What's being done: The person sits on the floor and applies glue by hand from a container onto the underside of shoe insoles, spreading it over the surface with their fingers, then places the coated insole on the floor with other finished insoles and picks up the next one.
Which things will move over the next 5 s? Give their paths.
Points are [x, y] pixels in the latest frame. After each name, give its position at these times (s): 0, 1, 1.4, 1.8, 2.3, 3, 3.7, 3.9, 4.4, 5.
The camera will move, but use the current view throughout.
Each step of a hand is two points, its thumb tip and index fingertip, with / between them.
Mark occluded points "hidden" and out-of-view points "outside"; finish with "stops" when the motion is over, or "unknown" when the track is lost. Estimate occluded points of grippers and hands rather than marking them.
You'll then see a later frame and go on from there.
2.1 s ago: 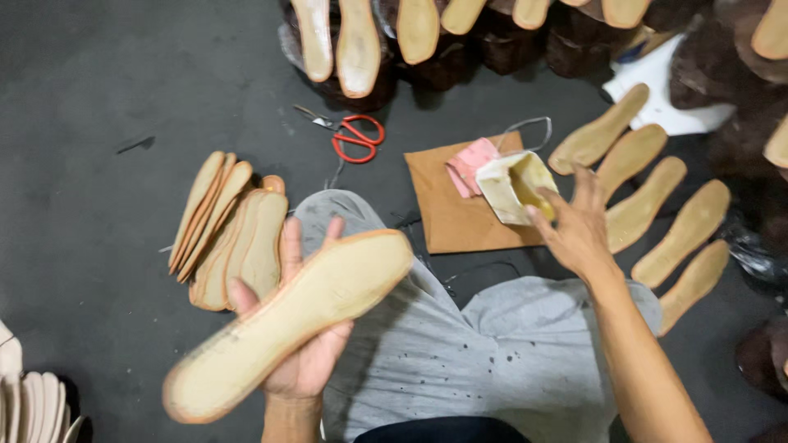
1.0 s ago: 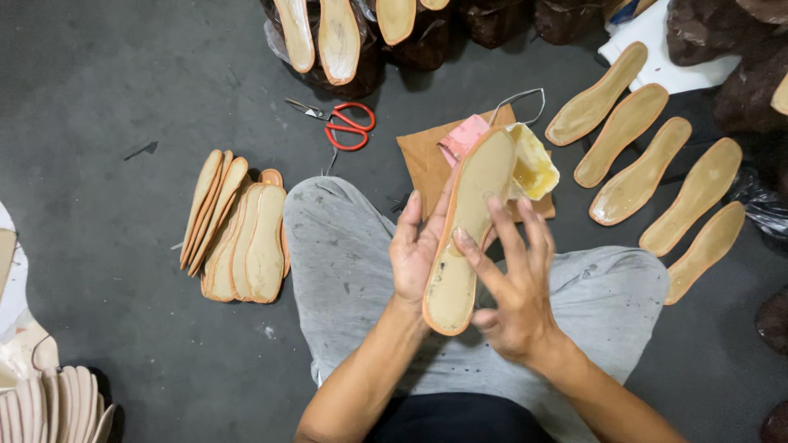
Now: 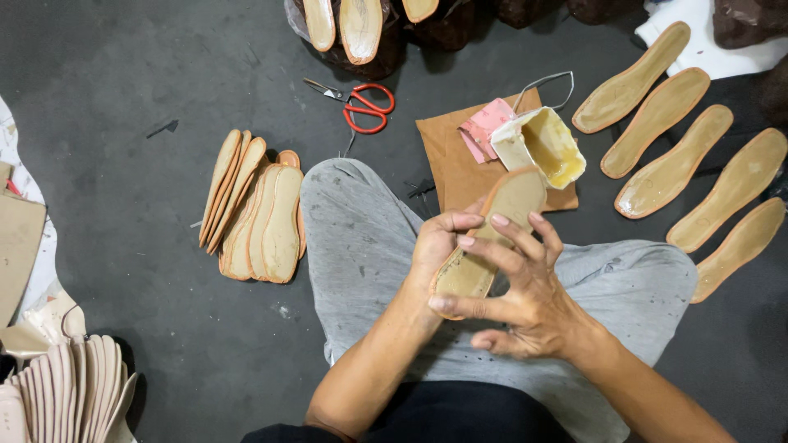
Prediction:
tan insole with orange edge: [488, 244] [478, 263] [476, 281] [469, 251] [433, 247] [482, 221] [491, 216] [478, 216] [427, 200] [455, 202]
left hand: [477, 217]/[511, 186] [461, 241]/[484, 176] [459, 250]/[508, 185] [408, 189]/[489, 156] [407, 205]/[444, 177] [427, 199]/[487, 172] [418, 183]/[504, 164] [438, 197]/[488, 163] [393, 195]/[431, 156] [404, 219]/[455, 166]
right hand: [474, 348]/[442, 308] [562, 211]/[533, 155] [553, 197]/[517, 163] [510, 229]/[465, 213] [526, 192]/[515, 169] [530, 280]/[481, 233] [469, 314]/[446, 254] [462, 326]/[438, 271] [550, 175]/[540, 158] [557, 197]/[548, 186]

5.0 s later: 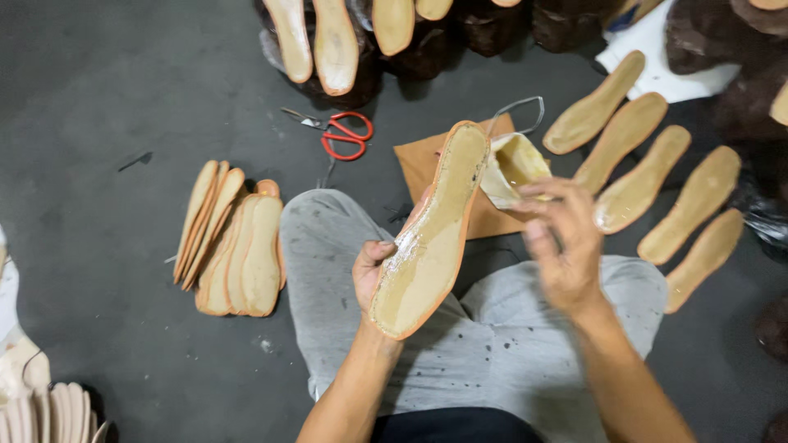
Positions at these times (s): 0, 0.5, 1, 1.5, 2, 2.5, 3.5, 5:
tan insole with orange edge: [432, 231] [452, 232] [420, 208] [421, 216] [448, 235] [538, 270] [759, 341] hidden
left hand: [383, 249]/[430, 196] [393, 254]/[449, 196] [383, 226]/[415, 164] [389, 230]/[426, 164] [401, 244]/[443, 178] [503, 279]/[539, 228] [176, 284]/[199, 275] [205, 208]/[171, 186]
right hand: [529, 222]/[520, 212] [508, 243]/[481, 205] [468, 300]/[430, 275] [469, 268]/[433, 263] [454, 258]/[443, 244] [571, 281]/[586, 239] [681, 322]/[742, 304] unknown

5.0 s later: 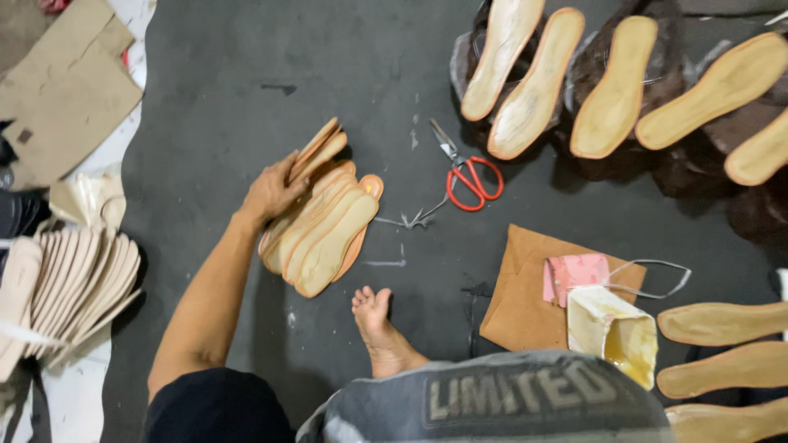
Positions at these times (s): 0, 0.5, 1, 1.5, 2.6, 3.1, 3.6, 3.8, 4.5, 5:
tan insole with orange edge: [310, 154] [312, 159] [342, 150] [539, 330] [617, 395] [610, 367] [592, 314] [607, 339] [489, 366] [493, 410]
left hand: [321, 177]/[304, 138] [324, 177]/[312, 143] [319, 164]/[317, 128] [517, 299]/[578, 297] [598, 362]/[667, 353] [596, 338]/[658, 328] [566, 325]/[604, 264] [534, 358]/[578, 322] [521, 334]/[556, 306] [502, 380]/[618, 377]

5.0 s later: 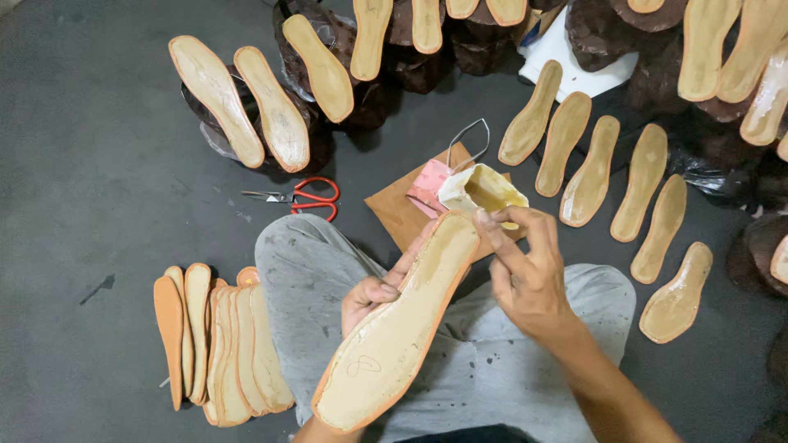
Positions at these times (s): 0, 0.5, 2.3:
tan insole with orange edge: [399, 322] [402, 327] [488, 283]
right hand: [505, 255]/[476, 214] [510, 245]/[469, 217] [534, 265]/[550, 227]

